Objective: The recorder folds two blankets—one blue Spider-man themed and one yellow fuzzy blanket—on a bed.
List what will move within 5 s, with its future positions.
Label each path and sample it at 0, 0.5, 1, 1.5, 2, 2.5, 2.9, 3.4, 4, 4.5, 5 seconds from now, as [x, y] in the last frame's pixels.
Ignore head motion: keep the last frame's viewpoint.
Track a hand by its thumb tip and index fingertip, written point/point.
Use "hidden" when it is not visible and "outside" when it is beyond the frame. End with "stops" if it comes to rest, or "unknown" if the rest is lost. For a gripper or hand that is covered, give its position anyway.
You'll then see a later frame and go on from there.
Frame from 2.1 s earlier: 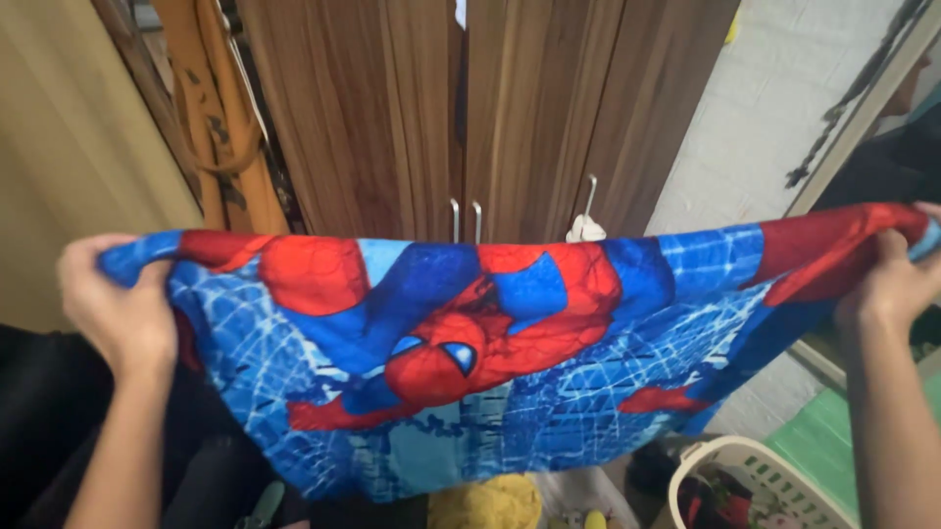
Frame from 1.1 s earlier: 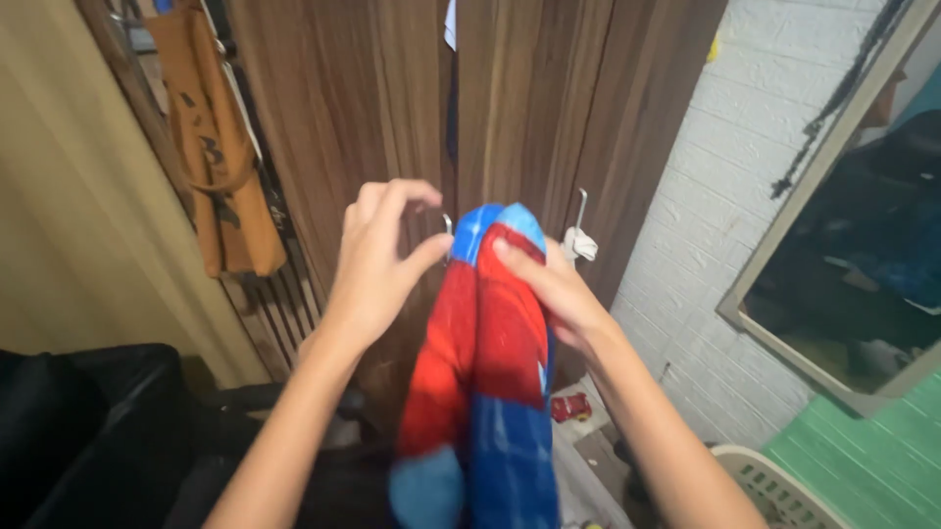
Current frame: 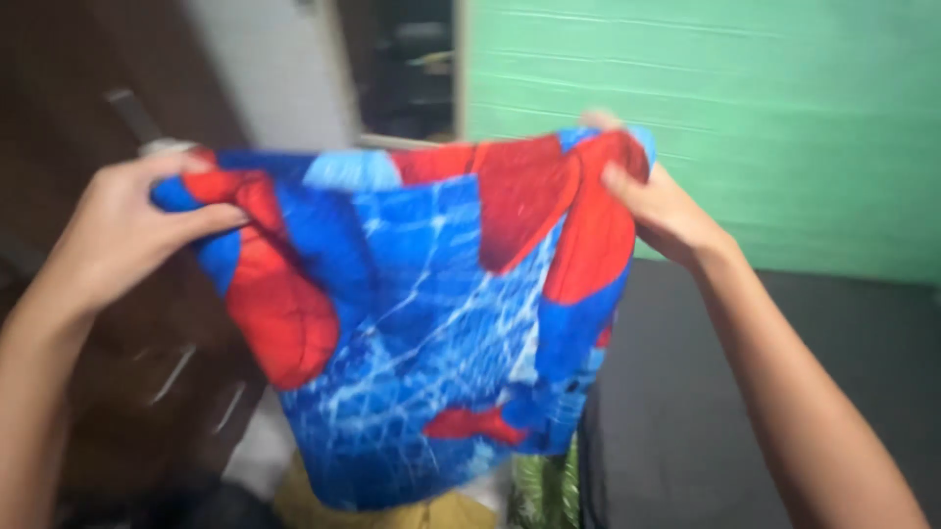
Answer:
blue Spider-Man blanket: [434, 309] [616, 385] outside outside outside hidden hidden hidden hidden hidden outside
left hand: [232, 221]/[217, 191] [483, 234]/[477, 217] [778, 418]/[779, 389] outside outside outside outside unknown
right hand: [608, 161]/[606, 109] [809, 449]/[841, 393] outside unknown

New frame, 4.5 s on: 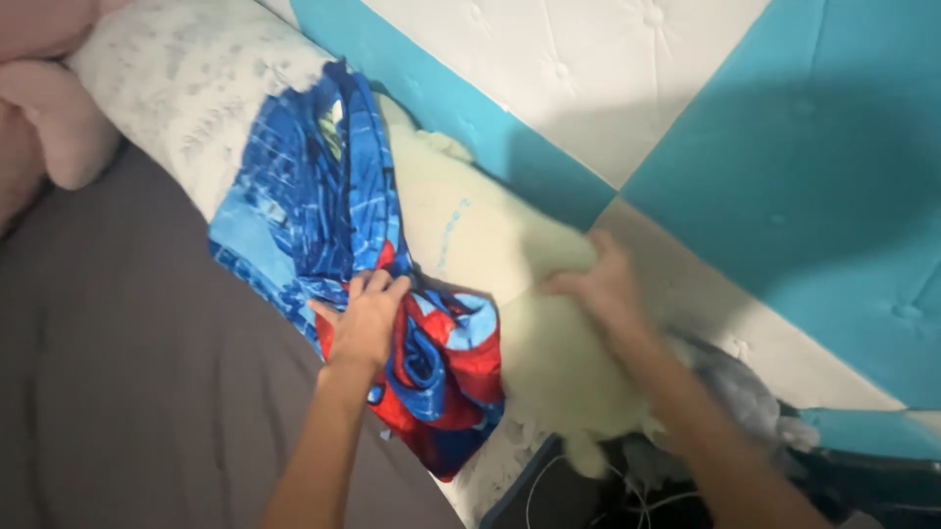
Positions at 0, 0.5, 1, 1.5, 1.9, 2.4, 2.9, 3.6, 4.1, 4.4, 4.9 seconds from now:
blue Spider-Man blanket: [360, 272] [350, 235] [355, 228] [335, 215] [321, 237] [321, 237] [321, 237] hidden hidden hidden hidden
long green frog plush: [507, 287] [568, 147] [448, 134] [432, 139] [403, 142] [403, 142] hidden hidden hidden hidden hidden
left hand: [386, 315]/[408, 287] [442, 239]/[455, 207] [399, 284]/[379, 264] [383, 296]/[342, 306] [275, 350]/[264, 336] outside outside outside outside outside outside
right hand: [546, 285]/[567, 243] [614, 169]/[632, 131] [486, 138]/[520, 105] [466, 209]/[485, 146] [365, 240]/[345, 186] [4, 528]/outside outside unknown

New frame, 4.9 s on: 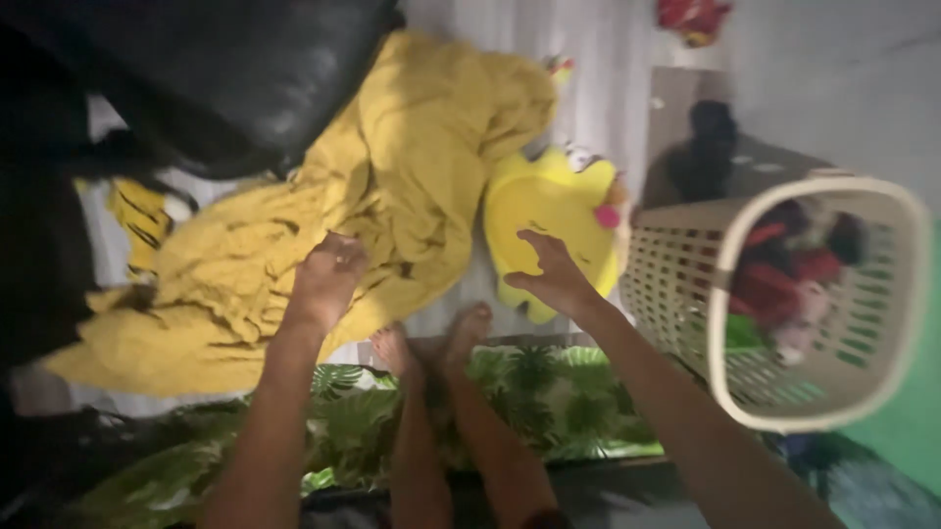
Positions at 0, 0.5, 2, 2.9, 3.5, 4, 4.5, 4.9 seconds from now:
right hand: [502, 279]/[515, 228] [474, 249]/[465, 210] unknown

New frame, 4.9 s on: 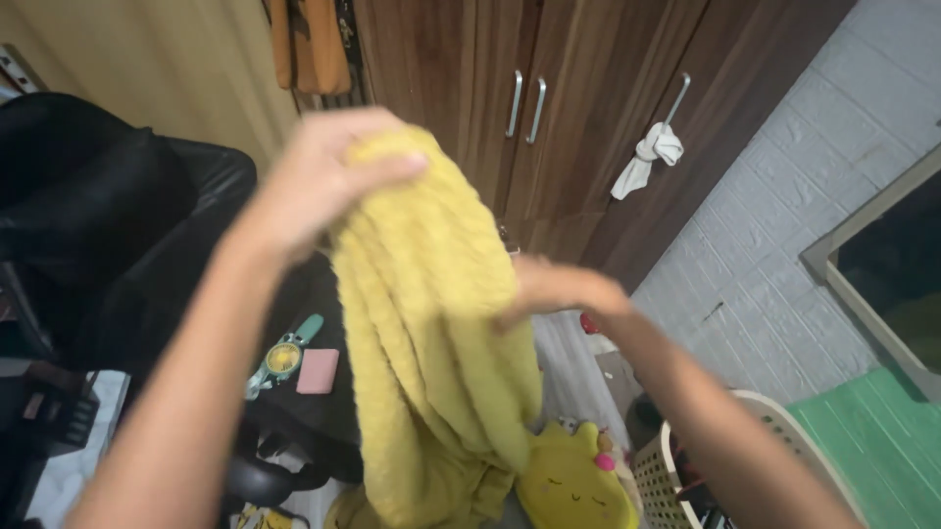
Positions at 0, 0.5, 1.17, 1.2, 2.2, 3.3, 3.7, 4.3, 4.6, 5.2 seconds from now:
yellow fuzzy blanket: [434, 331] [414, 274] [462, 341] [470, 342] [433, 327] [446, 340] [448, 357] [420, 404] [479, 337] [505, 333]
left hand: [425, 171]/[425, 166] [178, 18]/outside [452, 201]/[440, 170] [463, 210]/[451, 178] [327, 145]/[294, 127] [373, 199]/[368, 183] [446, 282]/[443, 239] [443, 241]/[430, 219] [421, 348]/[409, 306] [348, 381]/[352, 360]
right hand: [500, 328]/[482, 298] [516, 215]/[512, 175] [497, 179]/[503, 183] [489, 180]/[497, 184] [614, 189]/[602, 182] [522, 151]/[538, 100] [512, 139]/[494, 118] [439, 261]/[425, 227] [568, 143]/[558, 117] [657, 82]/[674, 46]

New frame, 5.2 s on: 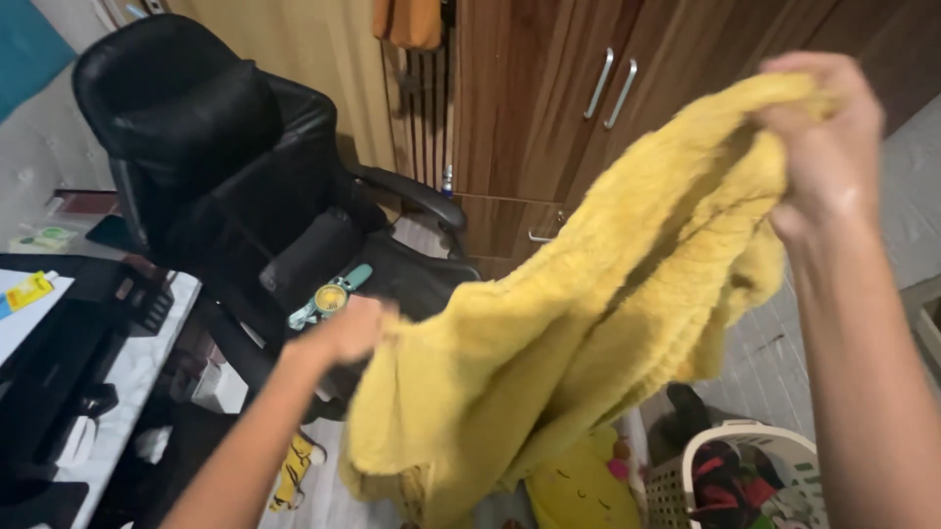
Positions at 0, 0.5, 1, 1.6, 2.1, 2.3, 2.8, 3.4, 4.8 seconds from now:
yellow fuzzy blanket: [559, 323] [469, 353] [493, 318] [480, 382] [474, 379] [479, 373] [479, 369] [497, 333] [507, 320]
left hand: [395, 339]/[402, 321] [488, 231]/[479, 210] [418, 235]/[420, 234] [506, 257]/[480, 220] [479, 242]/[457, 222] [481, 243]/[459, 225] [488, 256]/[469, 255] [501, 276]/[490, 250] [468, 342]/[449, 322]
right hand: [779, 97]/[807, 62] [515, 226]/[507, 217] [606, 165]/[617, 144] [522, 230]/[503, 219] [489, 246]/[477, 213] [486, 242]/[489, 225] [478, 258]/[484, 237] [506, 156]/[511, 152] [541, 138]/[549, 141]

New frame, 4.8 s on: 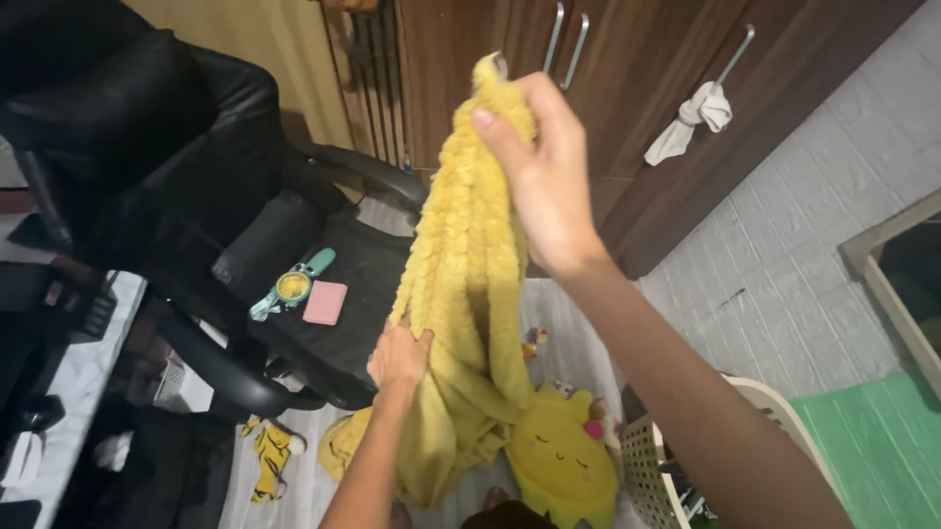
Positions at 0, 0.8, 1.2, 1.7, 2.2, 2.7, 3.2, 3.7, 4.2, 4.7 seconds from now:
yellow fuzzy blanket: [463, 309] [519, 265] [574, 310] [557, 308] [476, 372] [476, 346] [491, 323] [493, 318] [498, 325] [482, 329]
left hand: [430, 331]/[409, 310] [366, 243]/[384, 224] [492, 432]/[463, 410] [401, 382]/[395, 355] [416, 260]/[430, 241] [483, 297]/[470, 261] [463, 335]/[447, 297] [389, 343]/[380, 328] [452, 366]/[442, 340] [385, 336]/[380, 323]
right hand: [476, 112]/[486, 114] outside outside [894, 18]/[849, 9] [560, 229]/[566, 158] [498, 206]/[486, 192] [536, 185]/[528, 168] [582, 163]/[569, 152] [568, 158]/[557, 146] [563, 172]/[554, 162]

